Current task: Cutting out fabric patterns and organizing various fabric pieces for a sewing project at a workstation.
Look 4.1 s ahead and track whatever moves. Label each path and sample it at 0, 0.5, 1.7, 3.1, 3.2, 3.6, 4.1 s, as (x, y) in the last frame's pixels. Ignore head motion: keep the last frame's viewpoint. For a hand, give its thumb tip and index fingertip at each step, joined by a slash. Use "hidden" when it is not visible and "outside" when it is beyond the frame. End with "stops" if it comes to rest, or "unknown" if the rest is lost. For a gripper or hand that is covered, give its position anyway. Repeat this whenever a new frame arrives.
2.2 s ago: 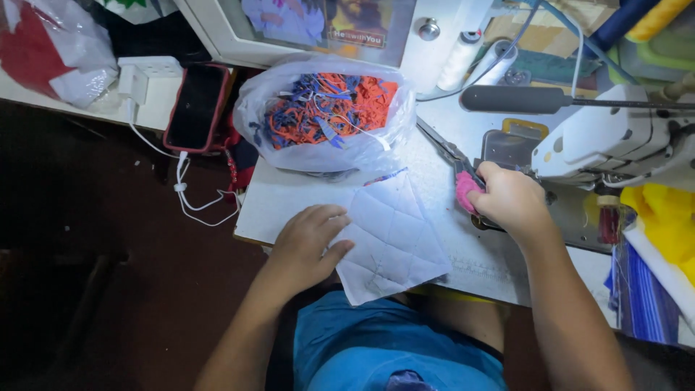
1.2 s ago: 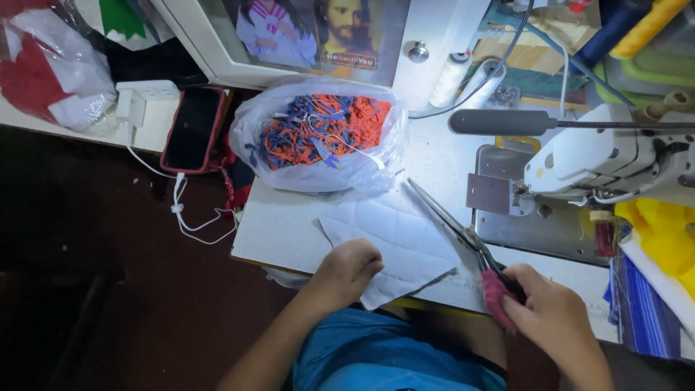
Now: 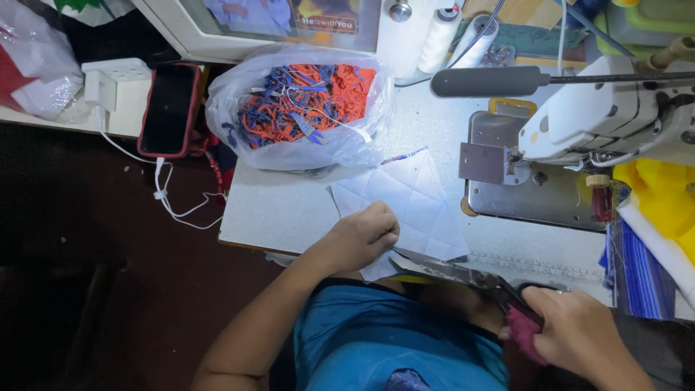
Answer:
scissors with pink and black handles: (485, 282) (473, 280) (471, 262) (442, 157) (440, 154) (350, 102) (315, 88)
left hand: (393, 237)/(391, 239) (396, 233)/(392, 236) (391, 213)/(381, 220) (349, 127)/(347, 123) (333, 109)/(326, 110) (294, 137)/(286, 137) (295, 99)/(289, 104)
right hand: (529, 325)/(534, 316) (519, 312)/(515, 302) (512, 303)/(513, 290) (451, 207)/(478, 204) (450, 201)/(476, 202) (384, 132)/(391, 117) (361, 100)/(349, 91)

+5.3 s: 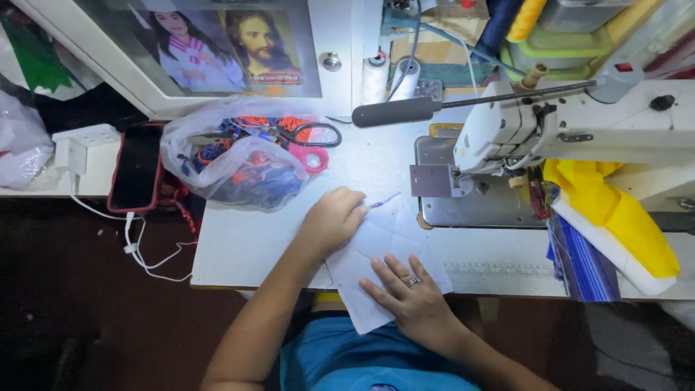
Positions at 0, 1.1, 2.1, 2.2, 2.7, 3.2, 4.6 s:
quilted fabric square, white and blue patterned: (382, 256) (402, 259) (394, 259) (394, 260) (388, 258) (377, 258) (359, 225)
left hand: (364, 209)/(365, 201) (396, 222)/(389, 203) (406, 212)/(401, 212) (403, 209)/(399, 211) (400, 209)/(400, 208) (394, 209)/(397, 186) (395, 231)/(397, 205)
right hand: (386, 305)/(361, 282) (419, 212)/(414, 198) (410, 217)/(410, 207) (411, 216)/(411, 211) (414, 207)/(416, 193) (405, 209)/(404, 210) (458, 269)/(449, 267)

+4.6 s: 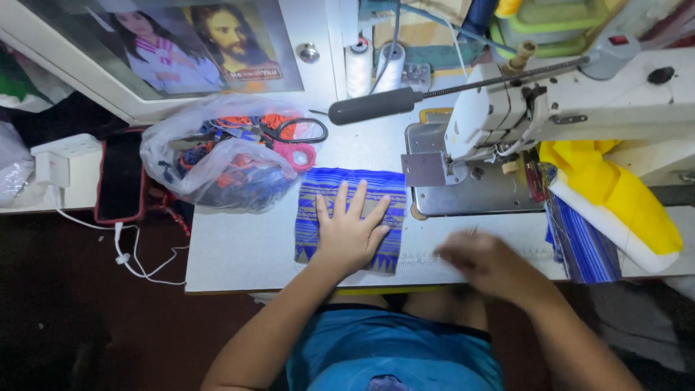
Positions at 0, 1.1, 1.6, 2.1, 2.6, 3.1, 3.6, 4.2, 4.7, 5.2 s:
yellow fabric strip: (386, 291) (364, 304) (367, 336) (412, 278) (421, 236) (410, 199) (416, 195) (413, 206) (393, 191) (403, 214)
left hand: (386, 225)/(387, 198) (333, 280)/(328, 278) (347, 307)/(345, 296) (379, 253)/(376, 228) (380, 155)/(381, 144) (365, 153)/(373, 151) (369, 161)/(375, 165) (368, 155)/(373, 154) (364, 160)/(369, 156) (361, 169)/(359, 156)
right hand: (452, 261)/(442, 260) (391, 324)/(392, 317) (406, 363)/(400, 356) (394, 254)/(396, 242) (399, 221)/(397, 194) (419, 211)/(417, 184) (435, 215)/(431, 192) (417, 191)/(414, 196) (412, 230)/(406, 210) (407, 221)/(404, 219)

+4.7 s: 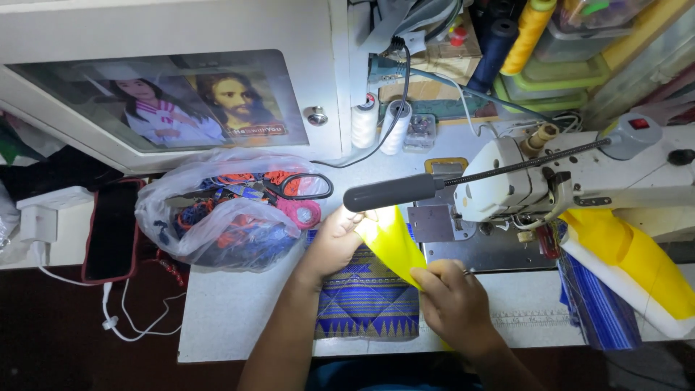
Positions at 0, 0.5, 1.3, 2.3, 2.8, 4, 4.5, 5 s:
quilted fabric square, white and blue patterned: (367, 291) (367, 291) (367, 291) (367, 291) (372, 288) (392, 337) (392, 326) (387, 312)
yellow fabric strip: (404, 255) (415, 283) (419, 278) (442, 287) (454, 298) (422, 305) (426, 325) (432, 306)
left hand: (374, 222)/(379, 219) (371, 232)/(369, 220) (359, 207)/(342, 192) (392, 218)/(385, 200) (401, 244)/(395, 232) (401, 262)/(399, 257) (410, 258)/(406, 251) (393, 237)/(385, 231)
right hand: (423, 291)/(417, 272) (419, 285)/(415, 282) (430, 295)/(436, 296) (432, 240)/(433, 237) (449, 252)/(445, 260) (418, 268)/(418, 272) (419, 272)/(418, 273) (420, 289)/(421, 256)

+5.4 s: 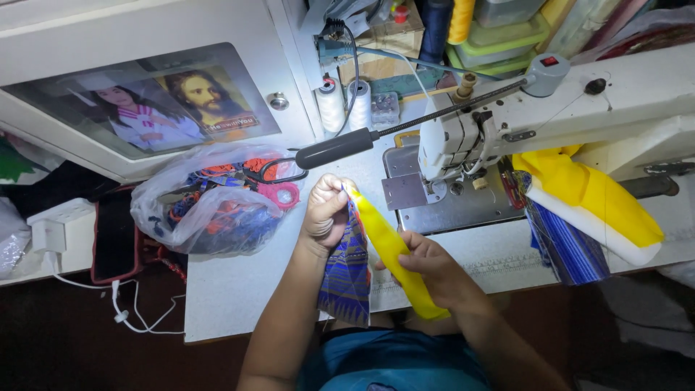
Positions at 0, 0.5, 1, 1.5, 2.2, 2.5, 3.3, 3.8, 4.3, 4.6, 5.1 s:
quilted fabric square, white and blue patterned: (347, 264) (362, 259) (362, 258) (365, 256) (364, 251) (373, 249) (390, 257) (397, 254) (398, 252) (401, 244) (402, 240)
yellow fabric strip: (397, 255) (402, 255) (397, 252) (399, 257) (398, 251) (409, 248) (436, 307) (440, 306) (444, 306) (447, 297) (449, 289)
left hand: (349, 193)/(341, 189) (348, 192)/(339, 191) (342, 190)/(332, 190) (341, 191)/(332, 188) (336, 187)/(327, 185) (340, 188)/(336, 187) (405, 199)/(405, 183) (409, 196)/(411, 193) (431, 226)/(421, 197) (438, 219)/(426, 188) (437, 213)/(422, 183)
right hand: (399, 255)/(389, 246) (400, 256)/(405, 235) (395, 263)/(405, 264) (412, 274)/(414, 266) (414, 297)/(404, 279) (416, 279)/(418, 279) (439, 293)/(434, 266) (442, 287)/(436, 264) (444, 285)/(438, 264) (446, 279)/(444, 259) (450, 272)/(444, 251)

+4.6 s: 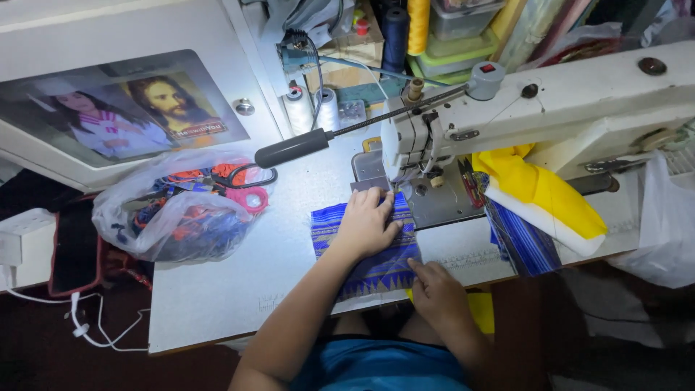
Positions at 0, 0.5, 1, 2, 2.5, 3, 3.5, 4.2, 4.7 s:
yellow fabric strip: (412, 294) (414, 287) (412, 290) (432, 300) (432, 300) (432, 300) (432, 300) (414, 310) (419, 308)
left hand: (403, 221)/(391, 191) (403, 215)/(388, 186) (412, 232)/(392, 196) (413, 245)/(395, 198) (411, 249)/(397, 196) (411, 247)/(400, 200) (410, 239)/(399, 201) (413, 246)/(404, 203) (413, 255)/(407, 206)
right hand: (414, 279)/(411, 259) (417, 272)/(411, 252) (413, 278)/(408, 258) (411, 197)/(403, 195) (423, 208)/(405, 199) (413, 167)/(409, 166) (412, 250)/(413, 237) (416, 320)/(422, 330) (421, 324)/(428, 332)

